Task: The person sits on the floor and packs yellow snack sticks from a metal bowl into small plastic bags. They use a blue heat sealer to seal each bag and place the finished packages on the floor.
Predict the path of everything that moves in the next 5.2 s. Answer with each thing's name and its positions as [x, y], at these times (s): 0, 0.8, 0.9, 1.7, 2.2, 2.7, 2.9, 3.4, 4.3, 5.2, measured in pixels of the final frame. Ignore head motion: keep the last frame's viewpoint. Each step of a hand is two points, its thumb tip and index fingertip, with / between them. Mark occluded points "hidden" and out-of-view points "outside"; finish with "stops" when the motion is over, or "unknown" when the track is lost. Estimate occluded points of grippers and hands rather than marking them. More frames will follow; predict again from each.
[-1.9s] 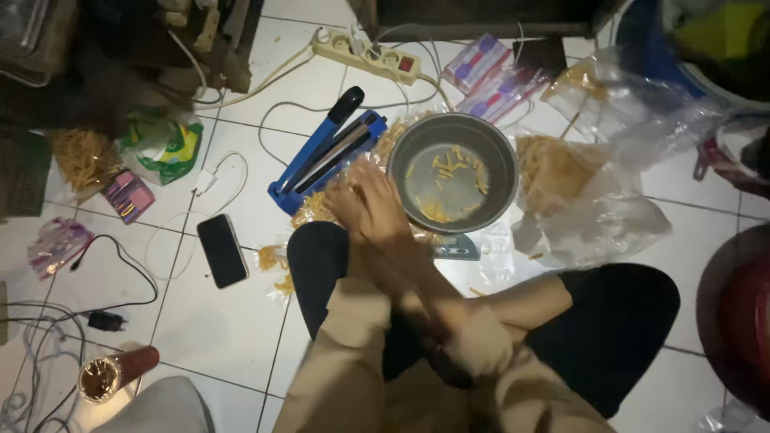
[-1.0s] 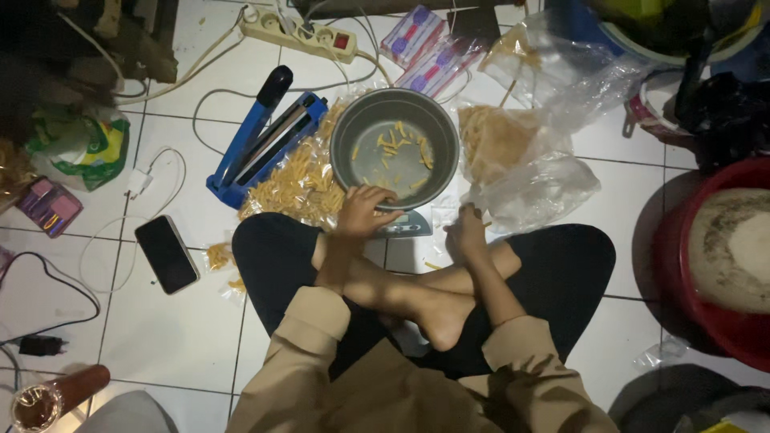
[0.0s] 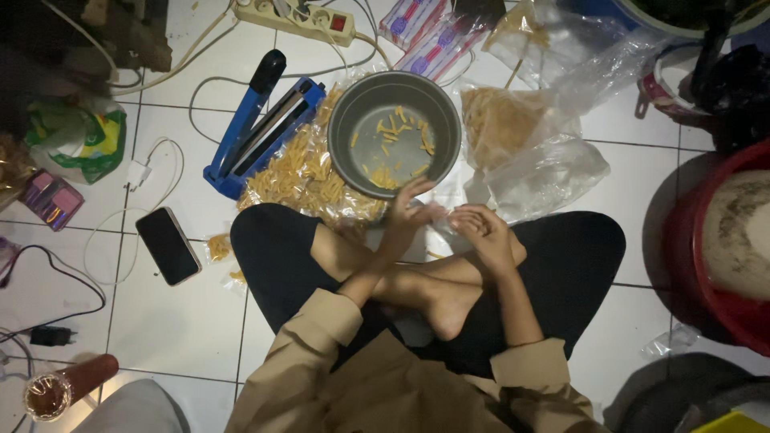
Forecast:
small clear plastic bag: [443, 220] [440, 214] [434, 215] [435, 212] [422, 213] [406, 197] [398, 189] [380, 173] [346, 148] [347, 152]
small bunch of yellow snack sticks: [395, 142] [395, 142] [395, 142] [395, 142] [395, 142] [395, 142] [395, 142] [395, 142] [375, 179] [369, 183]
left hand: [438, 205]/[429, 180] [430, 195]/[429, 182] [418, 191]/[420, 182] [432, 213]/[424, 195] [422, 212]/[418, 211] [385, 164]/[414, 157] [380, 166]/[404, 151] [375, 151]/[387, 154] [329, 139]/[328, 126] [326, 142]/[328, 123]
right hand: [454, 225]/[459, 206] [458, 214]/[463, 210] [447, 221]/[452, 216] [441, 220]/[446, 205] [416, 232]/[427, 232] [411, 235]/[397, 209] [381, 234]/[379, 188] [376, 216]/[375, 176] [374, 180]/[367, 172] [387, 204]/[360, 173]

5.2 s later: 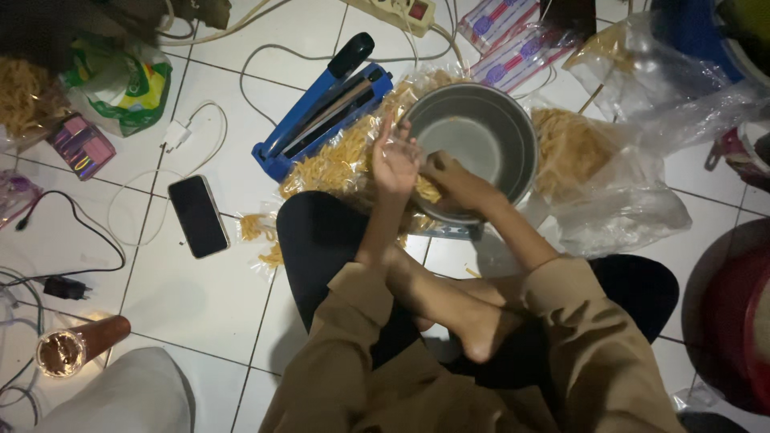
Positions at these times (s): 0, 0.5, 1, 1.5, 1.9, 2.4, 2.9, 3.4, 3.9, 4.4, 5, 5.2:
small clear plastic bag: [402, 147] [423, 149] [443, 162] [445, 163] [452, 157] [454, 159] [422, 149] [409, 146] [407, 146] [411, 145] [435, 150] [446, 153]
small bunch of yellow snack sticks: [428, 186] [455, 173] [493, 155] [470, 159] [445, 165] [450, 161] [412, 156] [406, 151] [405, 151] [407, 150] [428, 158] [436, 159]
left hand: [383, 133]/[388, 113] [405, 127]/[415, 120] [424, 148]/[438, 152] [426, 147]/[445, 147] [431, 145]/[449, 148] [443, 145]/[456, 147] [391, 135]/[409, 131] [377, 133]/[395, 118] [374, 136]/[391, 120] [374, 133]/[392, 116] [409, 138]/[425, 129] [416, 138]/[432, 132]
right hand: [438, 209]/[416, 173] [429, 188]/[424, 172] [483, 178]/[479, 161] [476, 171]/[462, 155] [477, 151]/[482, 125] [494, 155]/[490, 153] [469, 125]/[467, 121] [470, 153]/[472, 133] [463, 200]/[444, 162] [435, 203]/[417, 171] [478, 161]/[481, 154] [515, 142]/[512, 133]

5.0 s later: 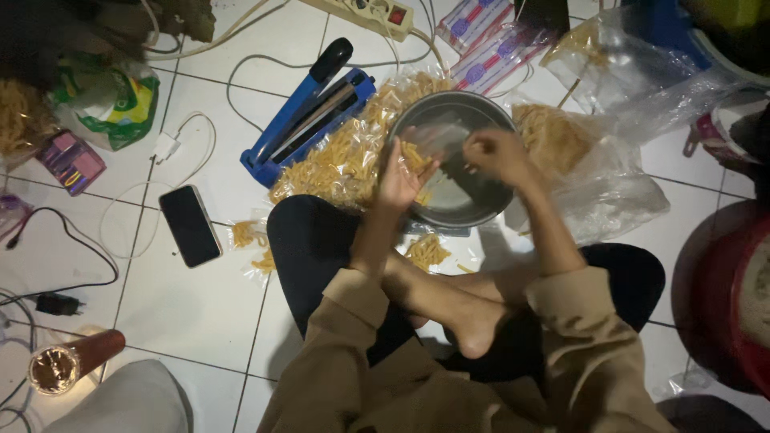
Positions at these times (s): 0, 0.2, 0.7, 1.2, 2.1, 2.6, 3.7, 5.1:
small clear plastic bag: [420, 150] [431, 152] [431, 147] [442, 155] [394, 140] [393, 141] [411, 151] [434, 147]
small bunch of yellow snack sticks: [413, 158] [421, 158] [421, 155] [441, 159] [393, 146] [392, 145] [407, 156] [426, 151]
left hand: [394, 139]/[409, 130] [400, 139]/[416, 133] [400, 139]/[419, 131] [427, 142]/[445, 130] [373, 136]/[384, 117] [369, 136]/[378, 114] [385, 134]/[406, 123] [433, 150]/[435, 124]
right hand: [461, 158]/[464, 151] [493, 137]/[489, 128] [472, 133]/[455, 113] [484, 132]/[480, 120] [433, 170]/[420, 158] [432, 202]/[419, 168] [494, 149]/[494, 146] [473, 142]/[462, 125]

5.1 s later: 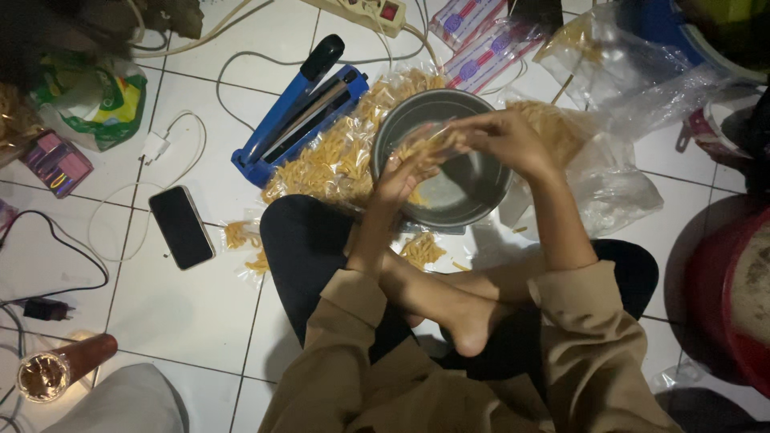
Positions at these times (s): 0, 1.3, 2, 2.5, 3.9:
small clear plastic bag: [426, 148] [393, 141] [411, 151] [423, 150] [323, 135]
small bunch of yellow snack sticks: [419, 152] [390, 144] [407, 155] [418, 154] [328, 144]
left hand: [425, 150]/[427, 124] [394, 145]/[387, 117] [391, 138]/[413, 127] [407, 145]/[422, 125] [309, 139]/[320, 141]
right hand: [465, 143]/[454, 125] [411, 185]/[401, 191] [475, 99]/[459, 125] [450, 141]/[438, 140] [331, 100]/[296, 67]

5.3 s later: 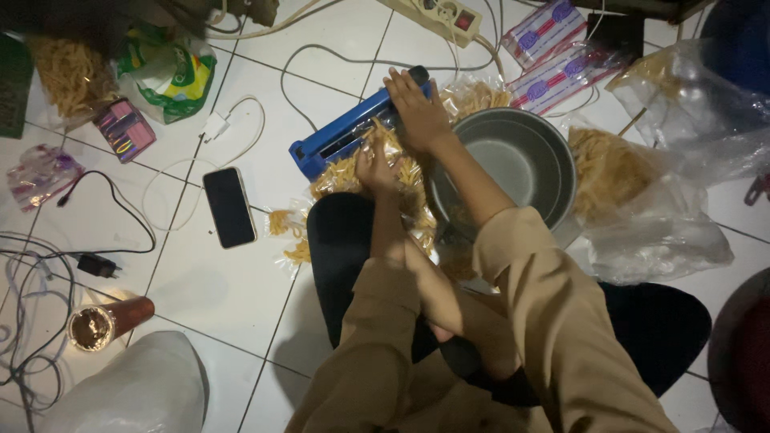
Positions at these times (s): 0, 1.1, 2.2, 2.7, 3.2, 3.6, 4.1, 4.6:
small clear plastic bag: [381, 137] [381, 136] [380, 139] [399, 161] hidden hidden hidden hidden
blue heat sealer: [359, 125] [354, 110] [358, 125] stops
large clear bag of snack sticks: [641, 204] [641, 204] [641, 204] [641, 204] [641, 204] [641, 204] [653, 215] [648, 199]
small bunch of yellow snack sticks: [384, 142] [384, 143] [383, 144] [401, 168] hidden hidden hidden hidden
left hand: [381, 136]/[378, 139] [369, 136]/[363, 136] [366, 143]/[363, 141] [383, 155]/[380, 154] [453, 187]/[440, 164] [494, 222]/[478, 189] [617, 244]/[664, 218] [637, 231]/[681, 193]
right hand: [419, 116]/[386, 76] [435, 163]/[400, 125] [404, 129]/[384, 80] [439, 117]/[420, 74] [574, 353]/[576, 320] [614, 272]/[609, 269] [622, 209]/[624, 199] [574, 197]/[573, 185]

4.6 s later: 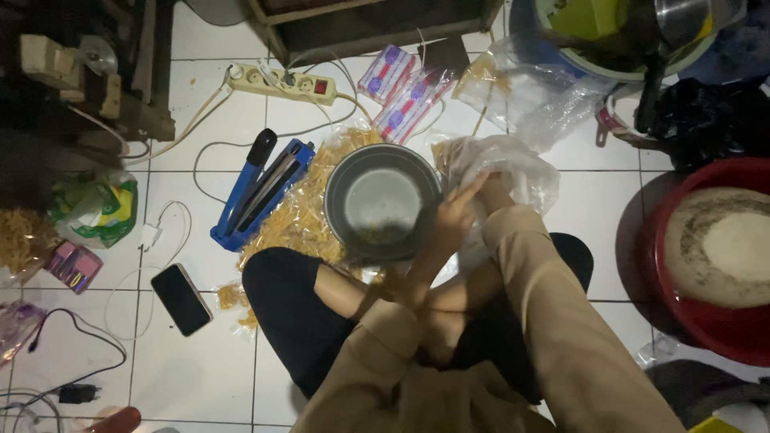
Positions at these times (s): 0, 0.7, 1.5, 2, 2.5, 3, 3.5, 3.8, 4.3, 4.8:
large clear bag of snack sticks: [500, 178] [490, 193] [492, 182] [491, 189] [499, 192] [504, 220] [484, 240] [479, 243] [479, 240] [491, 229]
handful of yellow snack sticks: hidden [490, 184] [390, 193] [374, 213] stops
handful of yellow snack sticks: hidden hidden hidden hidden hidden hidden [495, 262] [489, 276] [478, 286] [385, 207]
left hand: [470, 215]/[486, 174] [461, 212]/[458, 174] [459, 204]/[444, 174] [460, 207]/[447, 172] [468, 235]/[464, 199] [475, 261]/[476, 224] [446, 284]/[452, 251] [439, 292]/[447, 263] [436, 285]/[435, 253] [457, 240]/[445, 195]
right hand: [474, 188]/[469, 178] [467, 186]/[482, 170] [378, 203]/[378, 198] [463, 179]/[468, 191] [470, 213]/[489, 193] [493, 226]/[493, 214] [495, 241]/[489, 245] [490, 266]/[483, 269] [485, 271]/[473, 271] [380, 191]/[382, 193]

